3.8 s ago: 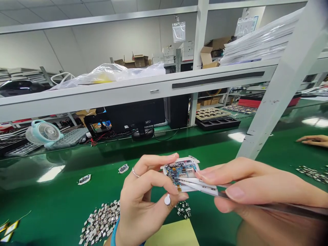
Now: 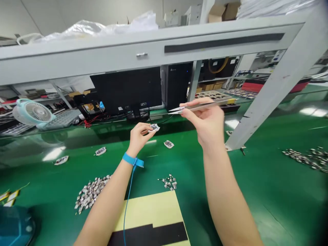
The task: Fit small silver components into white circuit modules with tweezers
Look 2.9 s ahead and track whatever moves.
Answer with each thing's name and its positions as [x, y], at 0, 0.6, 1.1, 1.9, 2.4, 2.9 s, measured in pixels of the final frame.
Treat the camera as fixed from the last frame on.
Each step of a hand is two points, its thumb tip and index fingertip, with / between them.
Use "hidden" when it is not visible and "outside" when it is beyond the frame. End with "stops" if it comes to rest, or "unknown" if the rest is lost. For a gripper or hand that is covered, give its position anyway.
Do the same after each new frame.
metal tweezers with white tips: [202, 106] [171, 136] [179, 133] [210, 134] [157, 160] [178, 149]
white circuit module: [154, 128] [152, 144] hidden hidden hidden hidden
white circuit module: [169, 144] [169, 144] [164, 148] [134, 137] [141, 144] [135, 142]
left hand: [155, 133]/[153, 132] [155, 146]/[154, 140] [164, 152]/[166, 136] [151, 157]/[138, 114] [155, 162]/[150, 159] [151, 165]/[135, 168]
right hand: [181, 113]/[187, 108] [166, 134]/[165, 133] [176, 131]/[173, 130] [166, 153]/[168, 142] unknown

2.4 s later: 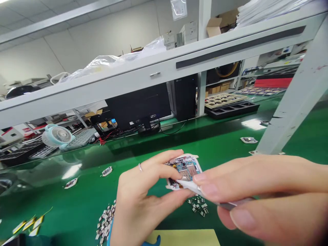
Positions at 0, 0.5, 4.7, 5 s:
white circuit module: [183, 171] [178, 170] [172, 144] [161, 156]
left hand: [190, 185]/[184, 181] [187, 189]/[170, 196] [176, 147]/[172, 148] [169, 158]/[165, 152]

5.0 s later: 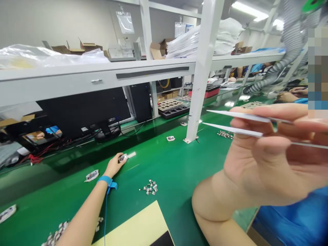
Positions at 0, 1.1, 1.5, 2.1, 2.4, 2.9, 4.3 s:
metal tweezers with white tips: hidden [166, 137] [153, 190] [161, 185] [154, 192] [155, 199] [109, 224]
white circuit module: [171, 139] [167, 140] [145, 189] [142, 222] [142, 222] [140, 215] [107, 229]
left hand: [129, 157]/[126, 153] [146, 242]/[155, 227] [136, 222]/[134, 198] [143, 230]/[140, 203] [139, 232]/[139, 203] [139, 227]/[135, 200] outside

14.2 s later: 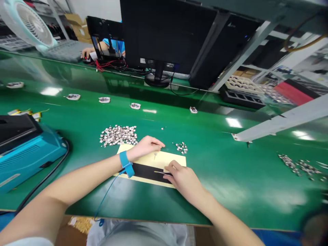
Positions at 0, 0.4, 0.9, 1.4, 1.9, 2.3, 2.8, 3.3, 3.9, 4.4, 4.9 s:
metal tweezers with white tips: [167, 174] [161, 174] [162, 172] [171, 161] [178, 151] [177, 150] [177, 149] [181, 148] [178, 159] [159, 174] [157, 172]
small silver component: hidden hidden [163, 143] [164, 146] [167, 151] [166, 152] [166, 152] [167, 152] hidden hidden hidden
left hand: [161, 147]/[166, 148] [165, 148]/[169, 148] [163, 145]/[165, 143] [163, 149]/[166, 146] [164, 154]/[167, 149] [165, 154]/[167, 149] [165, 155]/[169, 150] [165, 156]/[168, 151] [156, 151]/[162, 155] [165, 153]/[169, 154] [165, 150]/[168, 149]
right hand: [167, 175]/[166, 170] [167, 174]/[163, 173] [165, 174]/[161, 170] [166, 165]/[167, 167] [167, 153]/[168, 155] [166, 153]/[167, 155] [167, 154]/[168, 156] [169, 153]/[172, 156] [172, 159]/[174, 161] [168, 171]/[161, 170] [164, 171]/[161, 172]

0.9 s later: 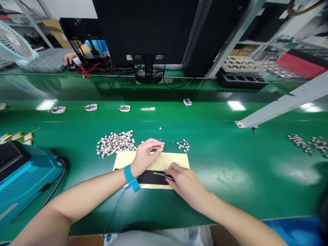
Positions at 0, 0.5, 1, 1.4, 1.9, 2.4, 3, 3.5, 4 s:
metal tweezers with white tips: [166, 175] [173, 163] [179, 152] [179, 151] [178, 150] [182, 149] [181, 160] [164, 178] [162, 176]
small silver component: [162, 146] [164, 149] [168, 154] [167, 155] [168, 156] [168, 155] hidden hidden hidden
left hand: [163, 148]/[165, 145] [164, 151]/[166, 148] [165, 157]/[168, 151] [166, 157]/[168, 152] [167, 159]/[170, 153] [167, 159]/[169, 153] [157, 155]/[164, 158] [167, 156]/[171, 156] [166, 152]/[169, 150]
right hand: [170, 177]/[165, 173] [169, 168]/[171, 170] [168, 157]/[169, 158] [167, 156]/[169, 158] [168, 157]/[170, 159] [170, 156]/[174, 159] [174, 161]/[177, 163] [172, 173]/[165, 172] [169, 174]/[166, 175]

